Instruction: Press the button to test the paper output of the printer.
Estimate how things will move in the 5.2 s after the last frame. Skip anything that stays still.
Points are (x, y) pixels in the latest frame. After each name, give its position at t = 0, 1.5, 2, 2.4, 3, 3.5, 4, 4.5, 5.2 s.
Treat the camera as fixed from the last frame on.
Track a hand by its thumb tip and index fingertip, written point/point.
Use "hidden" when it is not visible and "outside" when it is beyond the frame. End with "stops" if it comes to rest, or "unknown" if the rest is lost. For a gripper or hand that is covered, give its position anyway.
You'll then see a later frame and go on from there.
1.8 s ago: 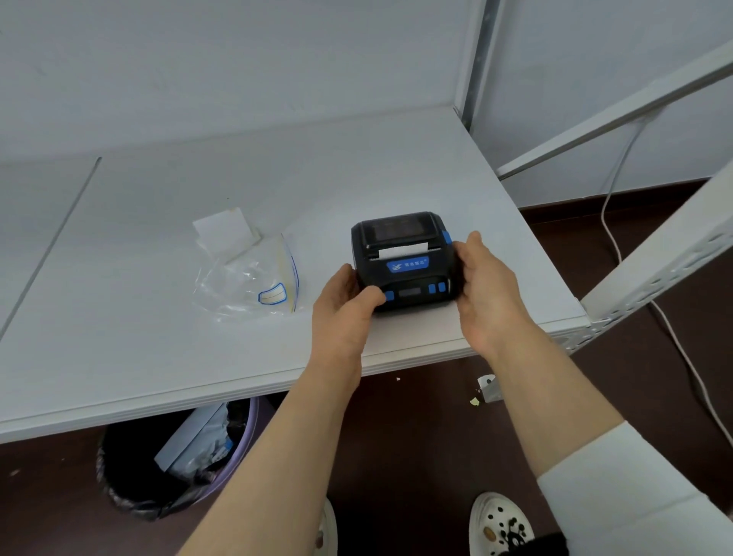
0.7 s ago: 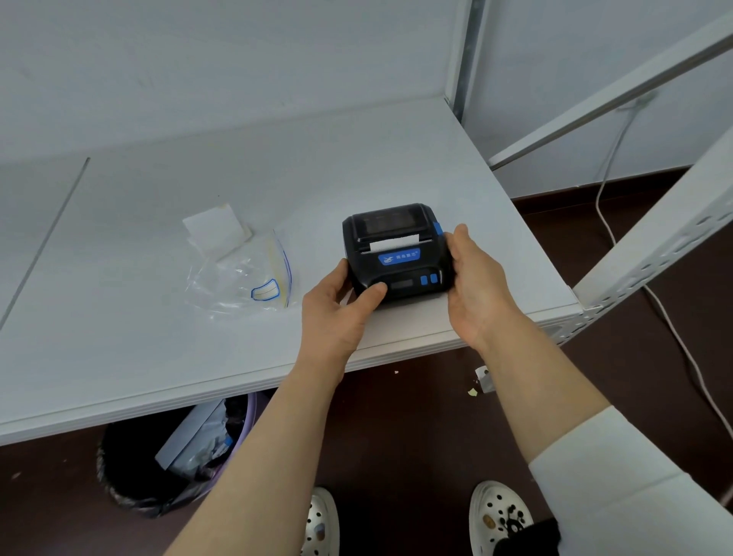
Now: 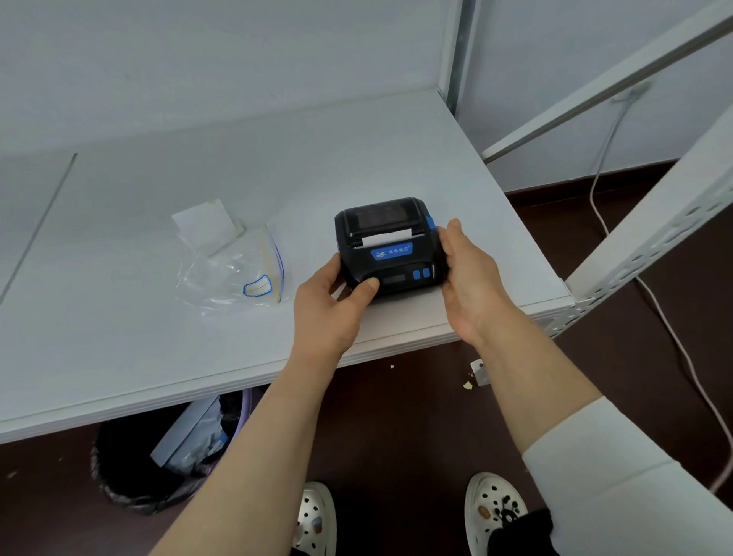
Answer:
left hand: (370, 280)/(366, 249) (370, 281)/(367, 251) (369, 280)/(366, 250) (368, 280)/(365, 248) (369, 281)/(370, 250) (389, 299)/(336, 242) (389, 301)/(366, 257) stops
right hand: (448, 222)/(410, 236) (451, 219)/(414, 236) (451, 217)/(413, 236) (450, 217)/(413, 237) (451, 214)/(409, 229) (453, 216)/(424, 235) (451, 216)/(425, 247) (447, 220)/(422, 241) (435, 236)/(415, 238)

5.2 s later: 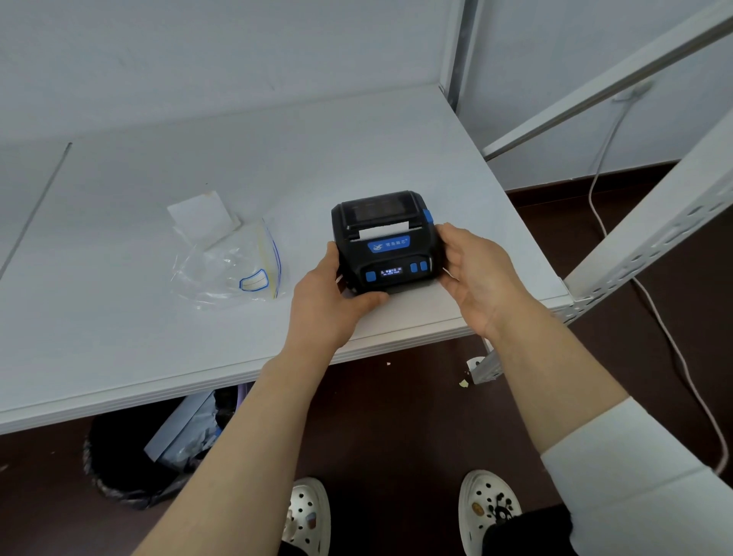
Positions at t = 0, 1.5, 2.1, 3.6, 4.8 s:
right hand: (435, 233)/(414, 234) (425, 267)/(413, 232) (419, 271)/(414, 232) (442, 285)/(413, 245) (439, 284)/(410, 241)

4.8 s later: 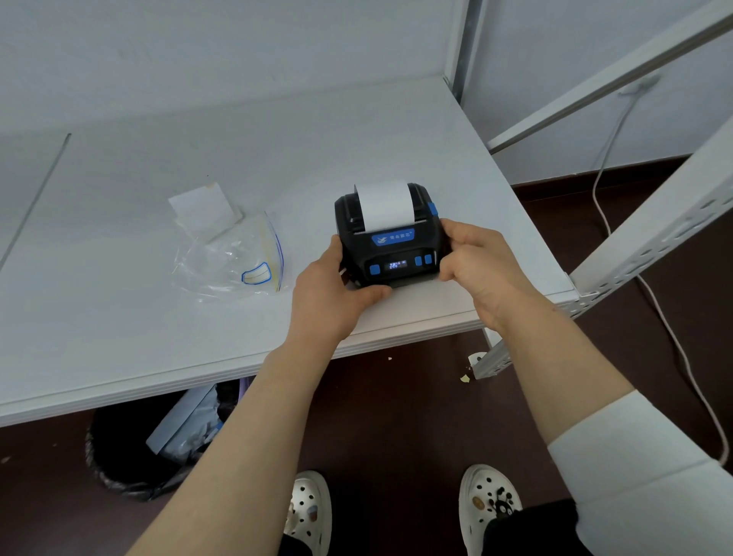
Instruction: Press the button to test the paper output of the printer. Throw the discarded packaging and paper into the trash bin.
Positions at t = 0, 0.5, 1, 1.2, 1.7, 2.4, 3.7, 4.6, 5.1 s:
left hand: (389, 290)/(366, 243) (389, 289)/(366, 240) (390, 289)/(366, 240) (390, 288)/(367, 240) (390, 288)/(367, 240) (390, 289)/(367, 241) (372, 287)/(362, 240) (193, 223)/(139, 176) (217, 220)/(217, 223)
right hand: (444, 278)/(415, 234) (441, 277)/(416, 231) (443, 276)/(418, 232) (443, 277)/(414, 225) (443, 278)/(414, 227) (446, 280)/(415, 230) (449, 248)/(431, 221) (269, 246)/(260, 223) (254, 246)/(252, 222)

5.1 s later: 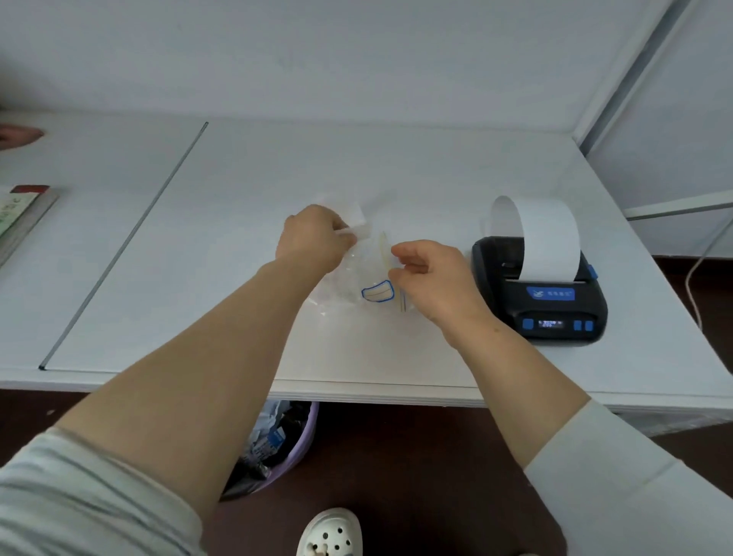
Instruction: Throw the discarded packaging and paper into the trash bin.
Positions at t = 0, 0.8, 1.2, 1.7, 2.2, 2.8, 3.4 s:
white paper scrap: (346, 218) (375, 241) (287, 258) (280, 277) (315, 271) (296, 287) (128, 402)
clear plastic zip bag: (361, 276) (361, 276) (361, 276) (353, 286) (351, 261) (327, 279) (160, 378)
left hand: (352, 233)/(348, 236) (358, 252)/(337, 247) (293, 279)/(288, 276) (286, 294)/(280, 284) (329, 289)/(321, 274) (311, 306)/(297, 297) (113, 376)/(164, 386)
right hand: (394, 269)/(391, 244) (387, 278)/(384, 245) (410, 254)/(417, 234) (382, 308)/(390, 300) (352, 286)/(350, 280) (319, 322)/(309, 294) (159, 418)/(150, 401)

